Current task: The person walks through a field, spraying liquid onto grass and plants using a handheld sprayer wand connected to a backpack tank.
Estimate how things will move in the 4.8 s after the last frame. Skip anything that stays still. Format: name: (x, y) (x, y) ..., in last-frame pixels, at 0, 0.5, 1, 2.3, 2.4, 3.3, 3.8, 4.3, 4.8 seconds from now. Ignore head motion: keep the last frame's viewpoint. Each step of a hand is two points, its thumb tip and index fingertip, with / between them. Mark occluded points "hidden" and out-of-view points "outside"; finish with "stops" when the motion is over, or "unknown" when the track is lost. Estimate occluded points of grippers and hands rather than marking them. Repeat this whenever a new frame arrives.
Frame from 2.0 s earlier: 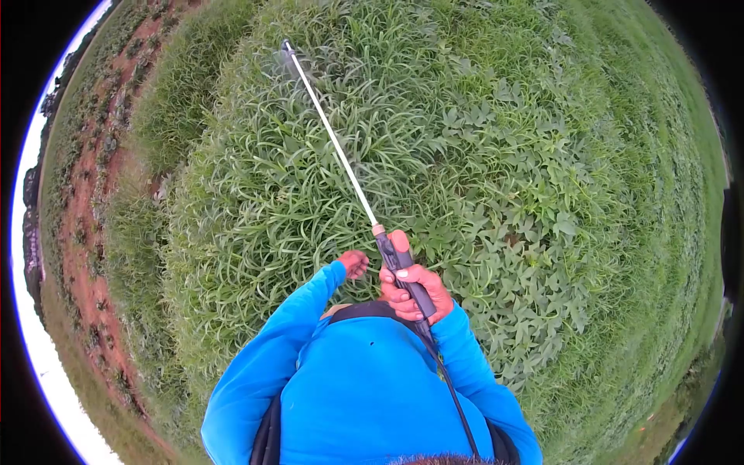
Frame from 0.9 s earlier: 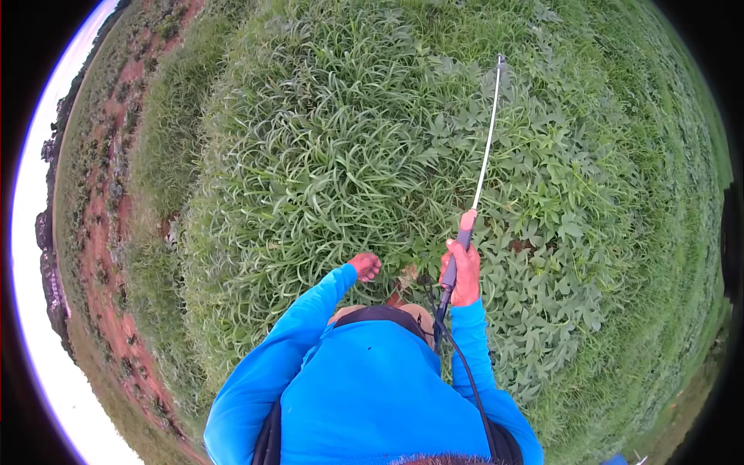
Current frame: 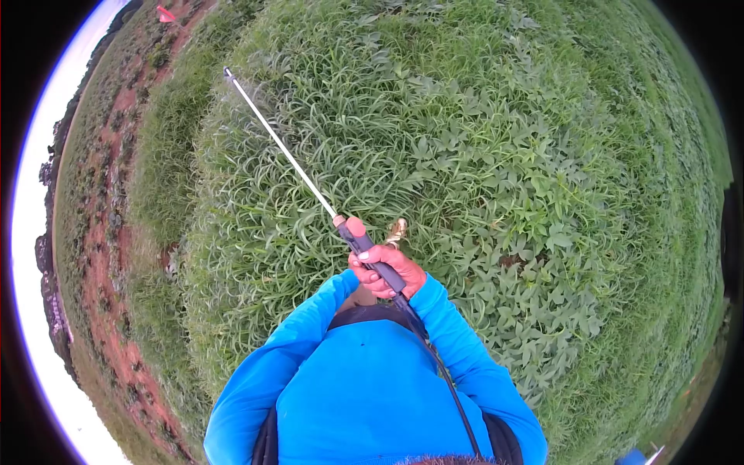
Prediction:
sprayer wand with metal lance and black-orange handle: (308, 181) (411, 90) (483, 49) (326, 5) (346, 0) outside outside (392, 12) (507, 47)
left hand: (385, 263)/(388, 266) (398, 212)/(401, 219) (398, 170)/(401, 176) (383, 138)/(387, 145) unknown
right hand: (365, 256)/(362, 265) (420, 146)/(419, 156) (475, 90)/(472, 102) (359, 27)/(356, 36) (371, 24)/(371, 32) (461, 10)/(463, 17) outside (442, 20)/(437, 31) (525, 71)/(523, 81)

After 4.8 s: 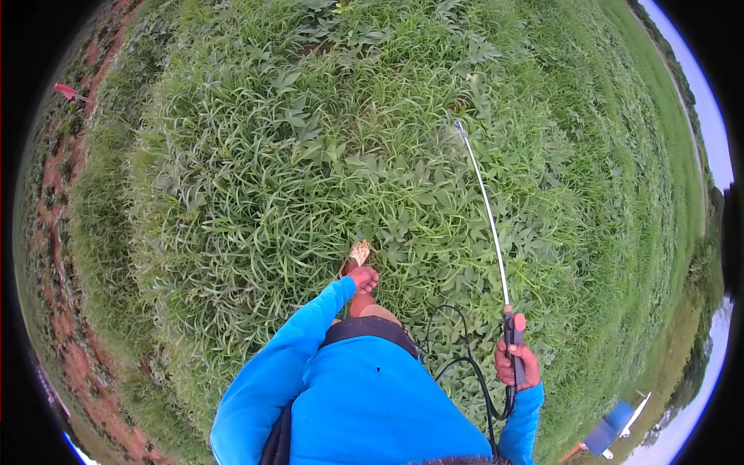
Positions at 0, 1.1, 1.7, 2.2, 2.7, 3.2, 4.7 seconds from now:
sprayer wand with metal lance and black-orange handle: (500, 257) (258, 51) (386, 26) outside outside outside outside
left hand: (375, 274)/(376, 279) (293, 216)/(298, 220) (303, 183)/(306, 187) (328, 143)/(330, 148) (318, 115)/(322, 119) (313, 104)/(317, 109) (313, 59)/(315, 63)
right hand: (511, 347)/(504, 349) (321, 102)/(314, 116) (408, 77)/(396, 86) (418, 39)/(418, 48) outside outside outside

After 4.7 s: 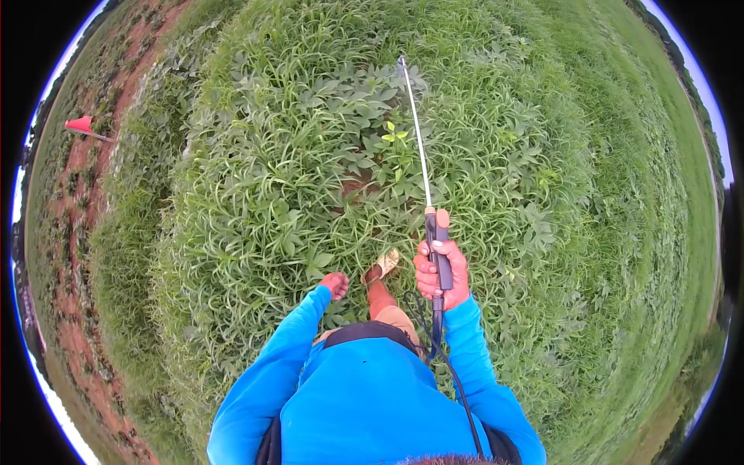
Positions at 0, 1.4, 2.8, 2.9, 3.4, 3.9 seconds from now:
sprayer wand with metal lance and black-orange handle: (424, 171) (469, 71) (385, 11) (370, 1) outside outside
left hand: (344, 276)/(347, 281) (337, 196)/(339, 202) (324, 191)/(325, 196) (328, 185)/(329, 190) (347, 105)/(349, 111) (349, 113)/(352, 118)
right hand: (439, 243)/(430, 253) (467, 126)/(463, 137) (413, 45)/(407, 52) (401, 33)/(396, 41) outside outside

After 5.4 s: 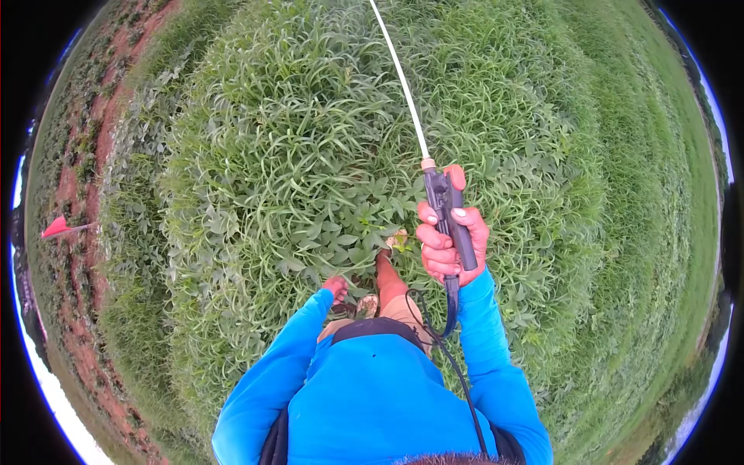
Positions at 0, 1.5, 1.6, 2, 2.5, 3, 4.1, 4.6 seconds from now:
sprayer wand with metal lance and black-orange handle: (414, 114) (589, 85) (597, 83) (566, 52) outside outside outside outside
left hand: (344, 282)/(347, 285) (361, 146)/(361, 154) (371, 144)/(369, 152) (384, 136)/(382, 144) (394, 110)/(394, 118) (386, 76)/(387, 84) (406, 62)/(407, 67) (402, 29)/(403, 35)
right hand: (461, 209)/(441, 222) (568, 120)/(559, 126) (573, 113)/(565, 119) (559, 86)/(549, 93) (508, 17)/(506, 22) outside outside outside

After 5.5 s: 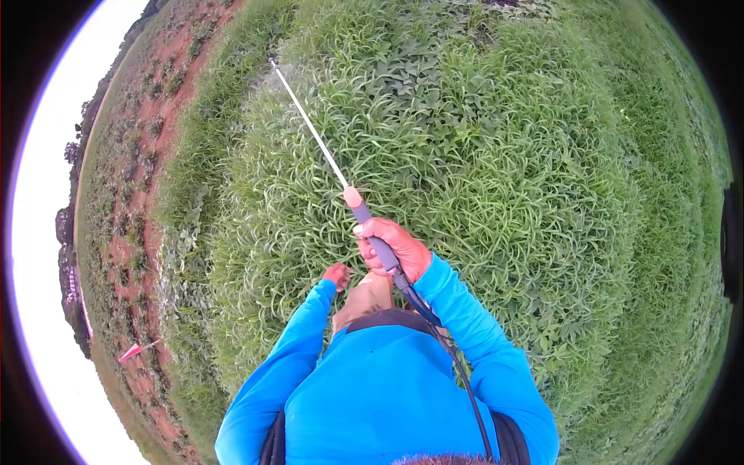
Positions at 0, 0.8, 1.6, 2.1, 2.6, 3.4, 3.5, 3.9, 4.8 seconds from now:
sprayer wand with metal lance and black-orange handle: (327, 153) (536, 154) (416, 41) (352, 15) (442, 17) (500, 3) (491, 0) outside outside
left hand: (345, 265)/(349, 270) (395, 226)/(396, 232) (393, 177)/(396, 182) (402, 170)/(404, 171) (408, 149)/(410, 153) (412, 131)/(415, 136) (411, 125)/(414, 130) (412, 78)/(414, 84) (394, 67)/(391, 75)
right hand: (364, 230)/(365, 237) (515, 232)/(511, 235) (448, 76)/(443, 84) (391, 37)/(388, 46) (462, 46)/(461, 52) (506, 31)/(503, 36) (500, 25)/(498, 30) outside outside

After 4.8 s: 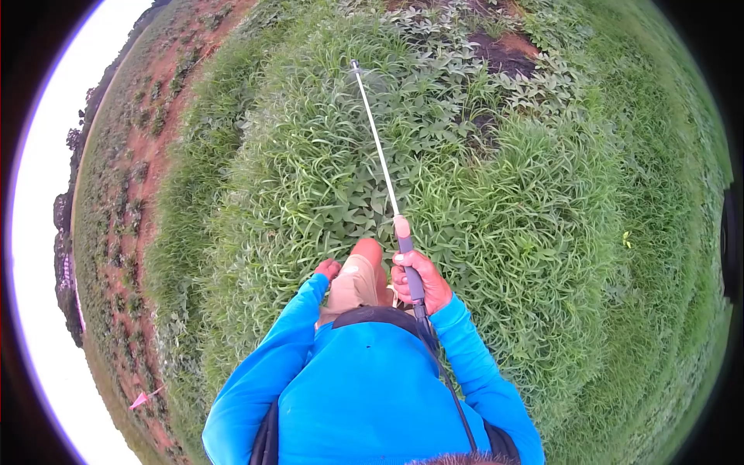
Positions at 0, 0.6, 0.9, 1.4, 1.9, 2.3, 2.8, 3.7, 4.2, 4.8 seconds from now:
sprayer wand with metal lance and black-orange handle: (387, 178) (505, 181) (545, 148) (463, 96) (350, 40) (360, 4) (438, 23) (486, 11) outside outside
left hand: (339, 264)/(338, 265) (375, 234)/(376, 238) (402, 217)/(402, 221) (374, 223)/(373, 230) (376, 194)/(378, 199) (376, 155)/(378, 160) (392, 121)/(396, 127) outside outside outside
right hand: (401, 259)/(401, 264) (489, 254)/(486, 259) (521, 215)/(517, 220) (480, 146)/(473, 153) (391, 66)/(387, 75) (391, 26)/(388, 33) (459, 46)/(456, 53) (496, 25)/(491, 28) outside/(437, 2) outside

